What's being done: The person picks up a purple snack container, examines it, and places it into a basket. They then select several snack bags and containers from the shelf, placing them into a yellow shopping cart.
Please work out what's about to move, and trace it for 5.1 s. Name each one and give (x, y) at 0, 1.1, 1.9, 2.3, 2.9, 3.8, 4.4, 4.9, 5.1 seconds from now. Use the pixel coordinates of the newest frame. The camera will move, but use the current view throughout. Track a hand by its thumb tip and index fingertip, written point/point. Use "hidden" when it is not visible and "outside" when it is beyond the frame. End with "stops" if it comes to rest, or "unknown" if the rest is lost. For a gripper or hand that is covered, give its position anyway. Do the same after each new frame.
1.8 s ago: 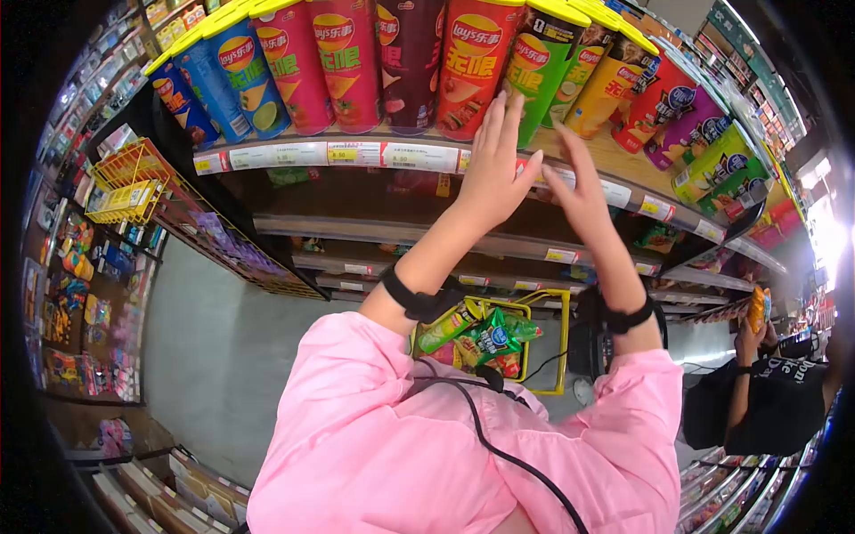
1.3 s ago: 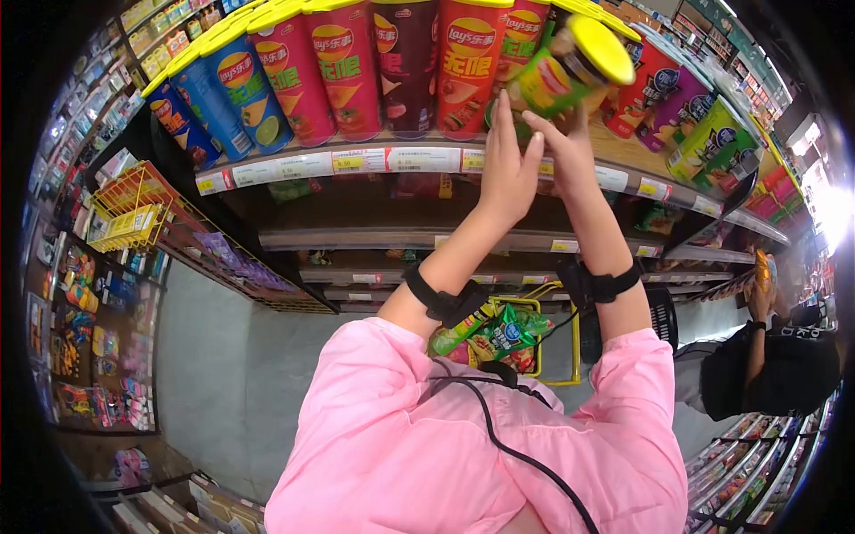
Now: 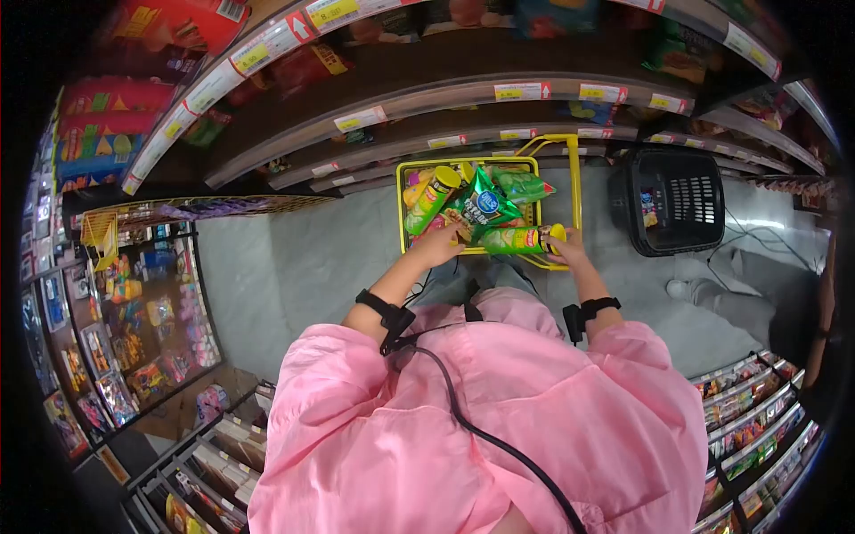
red Lay's chip can: (136, 29) (136, 29) (136, 29) (136, 29) (143, 12) (147, 227) (291, 326) (338, 398) (343, 419)
left hand: (462, 248)/(460, 226) (442, 249)/(439, 239) (385, 209)/(383, 194) (245, 165)/(224, 148) (214, 1)/(132, 37) (259, 294)/(203, 132) (230, 327)/(269, 210) (250, 391)/(253, 292) (243, 413)/(237, 304)
right hand: (545, 238)/(561, 230) (544, 240)/(557, 229) (548, 234)/(545, 235) (528, 239)/(526, 244) (519, 272)/(520, 277) outside outside outside outside

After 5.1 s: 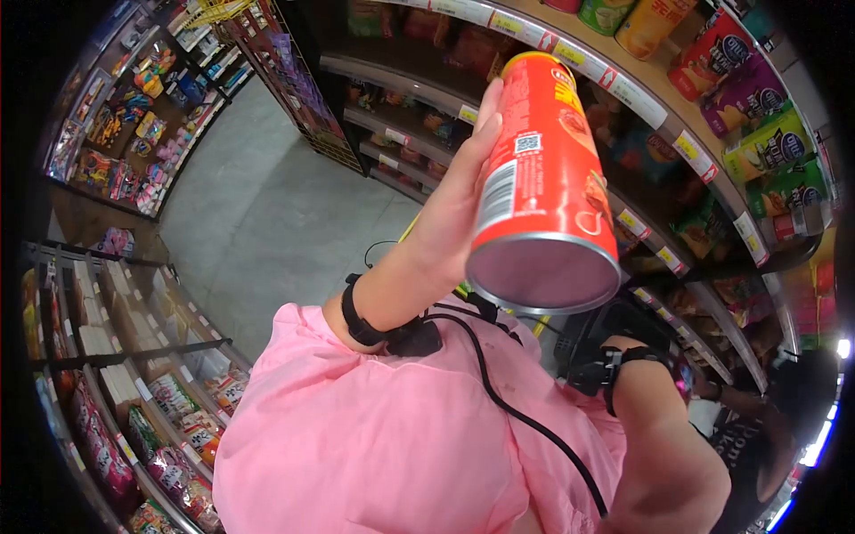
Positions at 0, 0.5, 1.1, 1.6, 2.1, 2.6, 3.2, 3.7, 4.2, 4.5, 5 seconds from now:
red Lay's chip can: (545, 174) (543, 187) (594, 196) (553, 110) outside outside outside outside stops
left hand: (486, 106)/(529, 84) (494, 122)/(532, 113) (552, 145)/(587, 159) (569, 131)/(550, 82) outside outside outside outside outside outside outside
right hand: outside (623, 522)/outside (574, 221)/(657, 166) (608, 222)/(639, 176) (666, 91)/(682, 85) (664, 94)/(675, 88) stops

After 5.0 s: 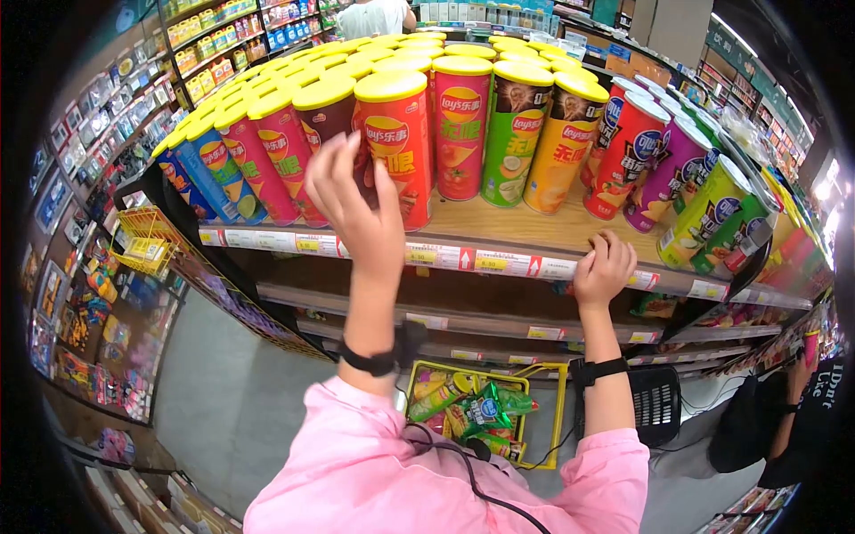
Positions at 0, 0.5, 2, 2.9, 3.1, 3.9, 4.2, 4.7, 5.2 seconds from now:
lime-green Copico chip can: (703, 212) (703, 212) (703, 212) (707, 210) (706, 209) (625, 393) (599, 400) (485, 441) (511, 435)
left hand: (383, 166)/(357, 138) (437, 101)/(413, 68) (406, 134)/(407, 63) (410, 135)/(404, 60) (424, 126)/(401, 52) (539, 517)/(563, 413) (512, 476)/(497, 415) (467, 501)/(416, 466) (498, 495)/(467, 408)

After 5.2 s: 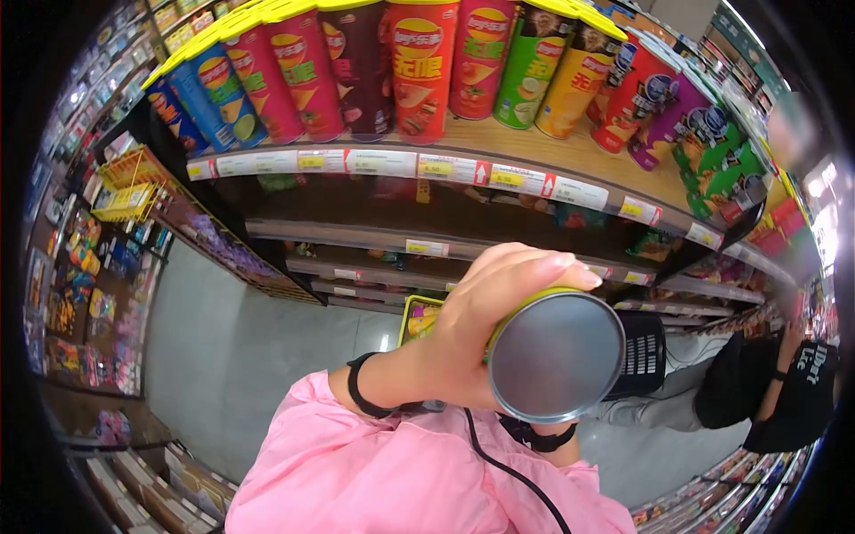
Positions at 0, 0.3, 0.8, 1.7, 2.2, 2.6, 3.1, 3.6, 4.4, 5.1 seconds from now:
lime-green Copico chip can: (550, 340) (557, 353) (618, 423) (655, 380) (617, 391) (572, 447) (493, 501) (499, 504) (675, 379) (752, 278)
left hand: (566, 392)/(567, 261) (542, 401)/(593, 331) (584, 459)/(644, 405) (657, 398)/(683, 372) (639, 430)/(650, 389) (586, 484)/(595, 458) (507, 532)/(493, 518) (509, 531)/(498, 516) (598, 428)/(636, 397) (616, 387)/(631, 338)
right hand: (540, 295)/(518, 273) (572, 301)/(551, 285) (583, 355)/(571, 331) (639, 343)/(616, 330) (601, 354)/(580, 344) (580, 395)/(556, 378) (525, 444)/(502, 429) (523, 450)/(502, 427) (687, 368)/(704, 349) (716, 287)/(739, 262)

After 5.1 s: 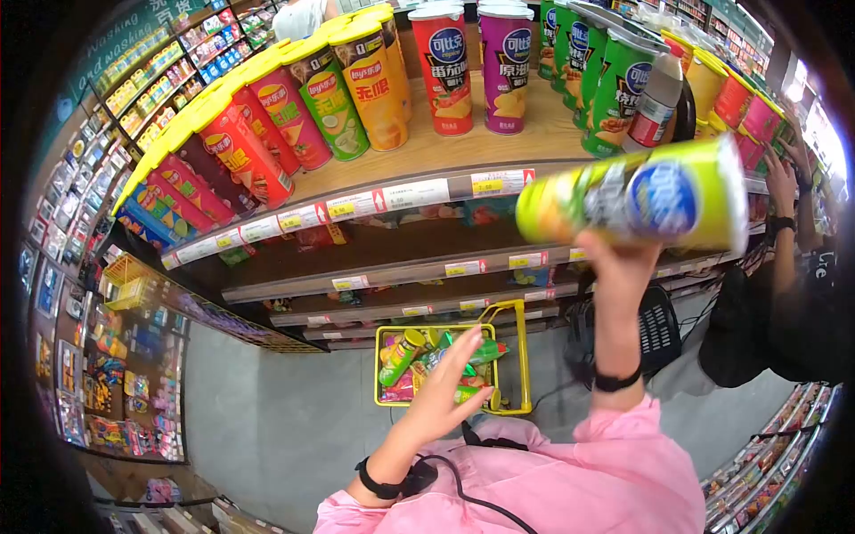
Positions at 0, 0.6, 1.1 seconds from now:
lime-green Copico chip can: (631, 200) (570, 82) (560, 80)
left hand: (487, 391)/(475, 334) (430, 389)/(418, 353) (429, 382)/(414, 344)
right hand: (573, 237)/(623, 186) (550, 110)/(581, 93) (546, 132)/(588, 113)

